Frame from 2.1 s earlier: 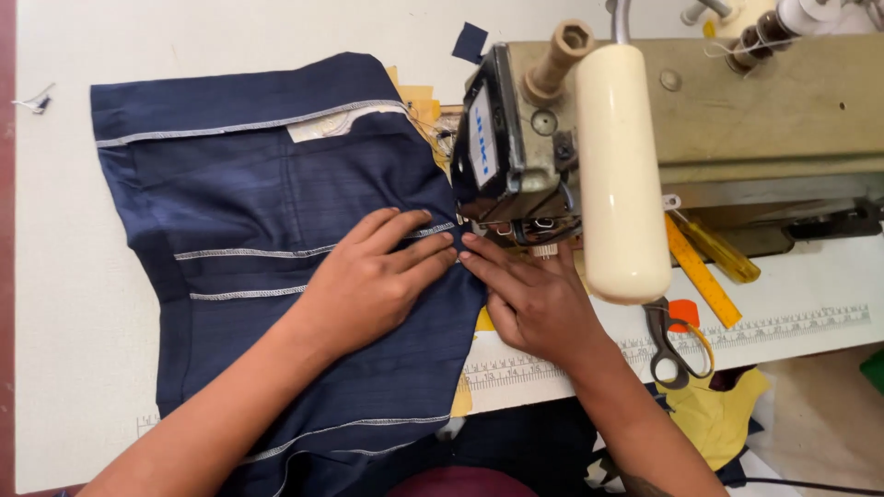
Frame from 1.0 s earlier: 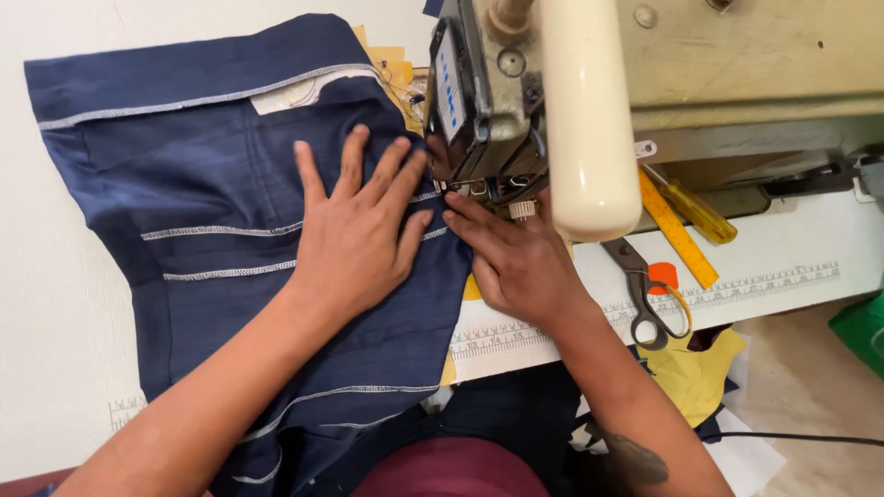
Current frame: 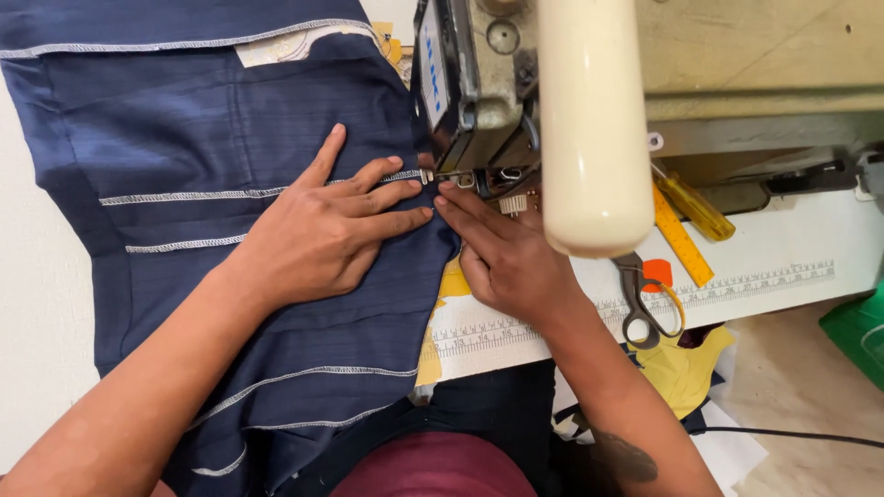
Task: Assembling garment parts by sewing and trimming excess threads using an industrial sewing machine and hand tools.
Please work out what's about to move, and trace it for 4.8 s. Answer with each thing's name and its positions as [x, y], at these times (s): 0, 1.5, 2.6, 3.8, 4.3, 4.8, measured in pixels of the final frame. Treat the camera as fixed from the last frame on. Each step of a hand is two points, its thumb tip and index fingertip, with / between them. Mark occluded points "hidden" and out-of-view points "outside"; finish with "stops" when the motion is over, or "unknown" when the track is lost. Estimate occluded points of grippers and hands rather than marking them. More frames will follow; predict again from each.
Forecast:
navy blue garment with white overlocked seams: [235, 200] [107, 343] [80, 328] [97, 367] [188, 375] [180, 430]
red-handled thread snips: hidden [544, 204] [387, 239] [486, 237] [499, 262] [499, 262]
left hand: [380, 229]/[426, 213] [256, 336]/[282, 297] [278, 115]/[271, 119] [340, 282]/[335, 214] unknown
right hand: [473, 239]/[438, 202] [803, 239]/[781, 190] [390, 252]/[379, 235] [479, 252]/[482, 225] [301, 490]/[279, 431] outside

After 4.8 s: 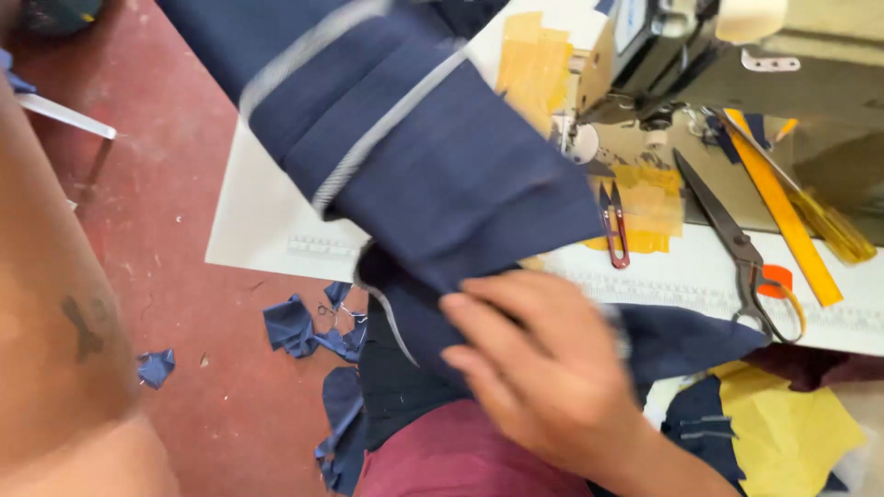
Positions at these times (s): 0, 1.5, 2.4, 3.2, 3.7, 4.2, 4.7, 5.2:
navy blue garment with white overlocked seams: [421, 173] [400, 144] [421, 131] [397, 134] [407, 115] [415, 116] [404, 119] [411, 112]
red-handled thread snips: [613, 225] [613, 225] [596, 205] [652, 207] [668, 212] stops
right hand: [461, 352]/[463, 316] [615, 229]/[628, 208] [597, 202]/[600, 171] [629, 211]/[652, 178] [476, 249]/[497, 250] [567, 268]/[573, 264] [557, 259]/[565, 251] [560, 263]/[567, 252]

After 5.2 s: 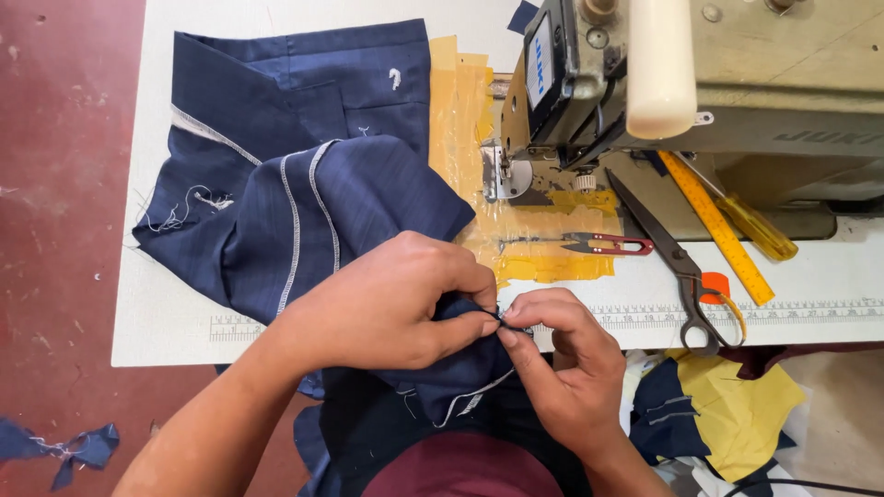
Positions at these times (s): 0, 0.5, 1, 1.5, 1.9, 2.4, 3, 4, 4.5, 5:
navy blue garment with white overlocked seams: [318, 200] [307, 209] [320, 232] [311, 239] [325, 225] [330, 223] [325, 236] [316, 237] [311, 229] [310, 224]
left hand: [485, 323]/[477, 326] [483, 317]/[477, 325] [474, 318]/[467, 323] [468, 342]/[472, 337] [469, 339]/[463, 350] [474, 327]/[469, 338] [480, 412]/[472, 374] [456, 364]/[461, 365] [446, 370]/[454, 361] [426, 394]/[442, 385]
right hand: [507, 331]/[512, 319] [508, 329]/[505, 321] [525, 300]/[536, 289] [500, 350]/[504, 343] [500, 350]/[507, 349] [462, 371]/[474, 341] [514, 407]/[469, 390] [483, 374]/[486, 359] [467, 381]/[481, 382] [441, 386]/[450, 351]

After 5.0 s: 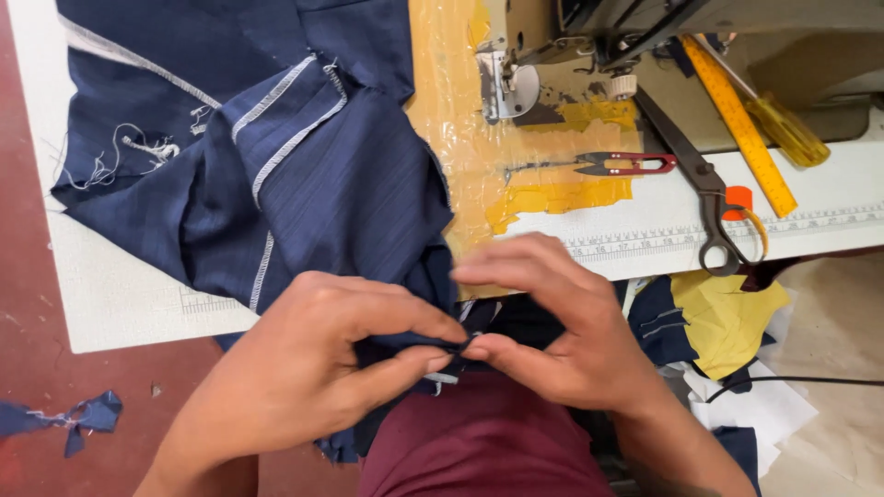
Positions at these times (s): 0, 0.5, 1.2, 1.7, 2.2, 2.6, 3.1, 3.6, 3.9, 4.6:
navy blue garment with white overlocked seams: [276, 166] [209, 142] [314, 200] [309, 185] [303, 182] [307, 182] [312, 137] [325, 92] [308, 89] [292, 66]
left hand: [448, 359]/[464, 345] [90, 347]/[93, 321] [513, 179]/[498, 147] [506, 176]/[480, 141] [506, 170]/[478, 123] [490, 132]/[474, 117] [496, 64]/[485, 46] [567, 218]/[538, 146] [458, 225]/[505, 155] [508, 134]/[502, 127]
right hand: [463, 346]/[468, 305] [219, 461]/[224, 473] [520, 209]/[534, 209] [542, 216]/[523, 198] [534, 222]/[518, 195] [536, 219]/[518, 190] [542, 183]/[524, 146] [532, 175]/[528, 120] [549, 181]/[523, 136] [533, 144]/[526, 129]

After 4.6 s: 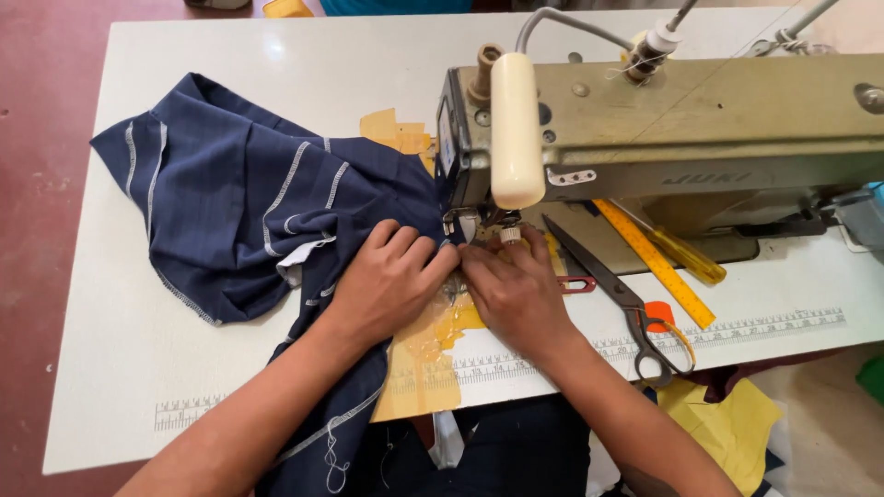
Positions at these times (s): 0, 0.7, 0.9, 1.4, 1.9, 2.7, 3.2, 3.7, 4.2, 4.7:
navy blue garment with white overlocked seams: [276, 221] [292, 214] [290, 218] [284, 205] [273, 210] [265, 209] [265, 212] [290, 212] [293, 206] [283, 210]
left hand: [443, 263]/[440, 257] [453, 306]/[431, 246] [460, 321]/[453, 254] [457, 314]/[448, 263] [459, 282]/[440, 262] [442, 245]/[440, 246] [445, 249]/[440, 246] [450, 248]/[444, 248] [457, 272]/[455, 262] [464, 273]/[453, 264]
right hand: [466, 269]/[460, 258] [472, 273]/[457, 260] [480, 282]/[459, 261] [493, 289]/[466, 262] [486, 294]/[460, 269] [487, 294]/[460, 269] [485, 292]/[459, 278] [491, 287]/[463, 274] [498, 283]/[470, 252] [486, 274]/[467, 251]

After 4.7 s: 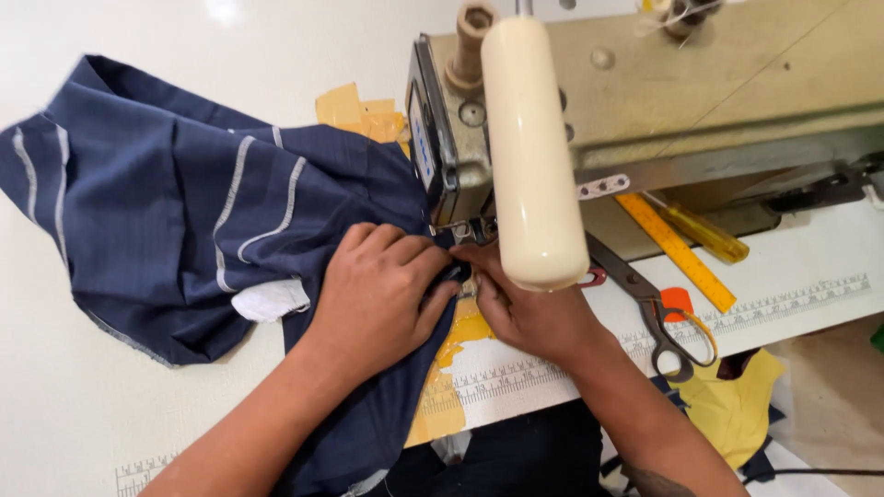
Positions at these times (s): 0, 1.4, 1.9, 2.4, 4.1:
navy blue garment with white overlocked seams: [228, 228] [235, 229] [243, 228] [243, 235] [350, 223]
left hand: [454, 278]/[440, 268] [443, 275]/[443, 265] [433, 264]/[435, 261] [426, 307]/[437, 271] [452, 250]/[464, 251]
right hand: [479, 278]/[456, 252] [476, 288]/[467, 284] [447, 265]/[444, 253] [452, 281]/[446, 265] unknown

